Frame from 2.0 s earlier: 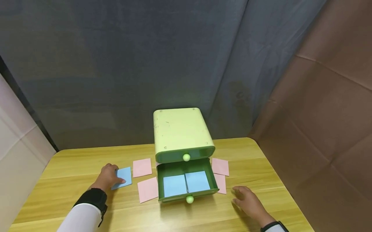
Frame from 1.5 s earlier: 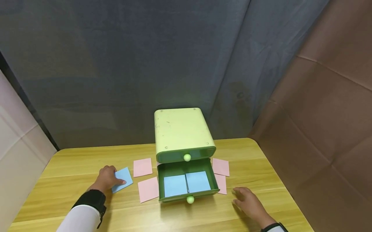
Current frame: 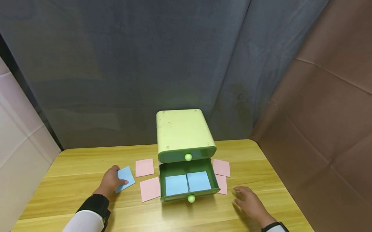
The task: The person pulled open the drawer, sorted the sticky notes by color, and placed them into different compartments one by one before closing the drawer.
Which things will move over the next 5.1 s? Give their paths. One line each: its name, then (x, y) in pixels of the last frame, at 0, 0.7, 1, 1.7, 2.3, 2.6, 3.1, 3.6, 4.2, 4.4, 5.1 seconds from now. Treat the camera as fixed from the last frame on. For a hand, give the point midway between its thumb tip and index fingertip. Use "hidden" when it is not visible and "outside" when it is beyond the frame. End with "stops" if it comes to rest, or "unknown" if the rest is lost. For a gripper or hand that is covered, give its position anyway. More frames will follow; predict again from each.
blue sticky note pad: (124, 179) (124, 180) (123, 180) (131, 171) (152, 173) (165, 176) (175, 180) (178, 184) stops
left hand: (127, 178) (125, 175) (122, 174) (131, 166) (154, 168) (167, 171) (178, 174) (181, 179) stops

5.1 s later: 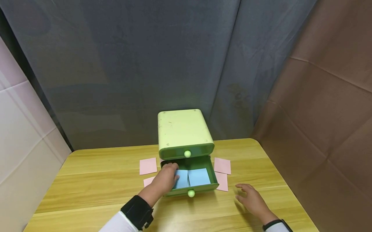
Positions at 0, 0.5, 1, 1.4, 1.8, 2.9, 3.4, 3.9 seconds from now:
left hand: (183, 174) (183, 175) (183, 173) (180, 172) (170, 169) (151, 159) (149, 149) (151, 133)
right hand: (240, 192) (240, 192) (240, 192) (240, 192) (239, 191) (228, 194) (219, 197) (210, 200)

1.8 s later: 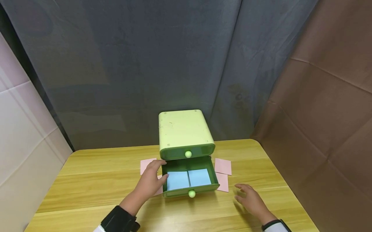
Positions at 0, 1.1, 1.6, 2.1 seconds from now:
left hand: (171, 169) (152, 159) (150, 149) (152, 134)
right hand: (239, 192) (228, 195) (220, 198) (211, 200)

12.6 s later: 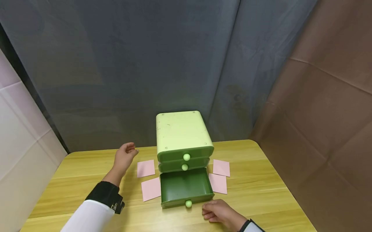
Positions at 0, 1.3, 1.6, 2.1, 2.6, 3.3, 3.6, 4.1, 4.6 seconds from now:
pink sticky note pad: (151, 189) (151, 189) (151, 189) (153, 188) (152, 189) (149, 189) (147, 188) (144, 185) (158, 182)
left hand: (140, 147) (155, 185) (156, 186) (156, 188) (155, 190) (150, 186) (147, 186) (144, 183) (159, 180)
right hand: (206, 210) (230, 192) (226, 190) (219, 191) (207, 196) (196, 203) (195, 204) (200, 196) (212, 189)

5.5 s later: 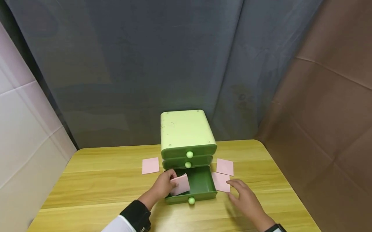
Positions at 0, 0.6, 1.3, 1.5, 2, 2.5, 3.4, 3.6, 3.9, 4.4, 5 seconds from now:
left hand: (181, 183) (184, 188) (182, 187) (181, 188) (182, 186) (178, 182) (152, 172) (153, 170) (155, 167) (158, 164) (160, 165)
right hand: (231, 188) (232, 190) (232, 190) (232, 191) (231, 191) (224, 190) (198, 193) (195, 193) (189, 194) (176, 203) (170, 212)

